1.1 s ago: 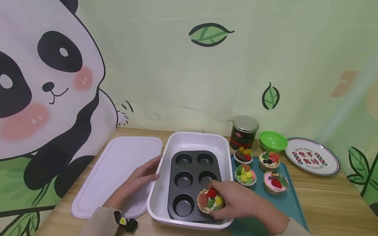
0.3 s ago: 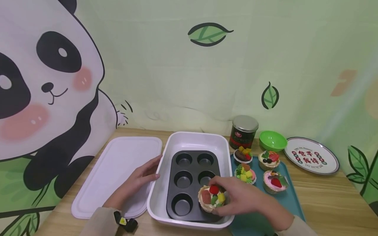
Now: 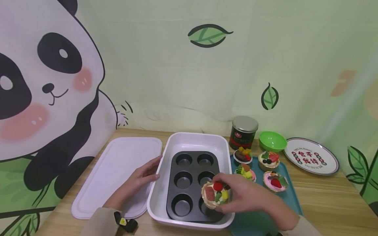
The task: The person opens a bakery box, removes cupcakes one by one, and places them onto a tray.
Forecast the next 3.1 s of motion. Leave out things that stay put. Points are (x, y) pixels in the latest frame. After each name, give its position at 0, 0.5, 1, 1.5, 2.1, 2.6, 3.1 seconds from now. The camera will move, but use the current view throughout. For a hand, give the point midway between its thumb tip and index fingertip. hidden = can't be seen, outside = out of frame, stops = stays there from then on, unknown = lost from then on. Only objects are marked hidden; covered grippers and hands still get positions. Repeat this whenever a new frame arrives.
mixed fruit cupcake with white cream: (216, 195) (233, 186) (243, 186) (253, 190) (250, 205) stops
right hand: (210, 189) (224, 181) (234, 181) (243, 184) (241, 198) stops

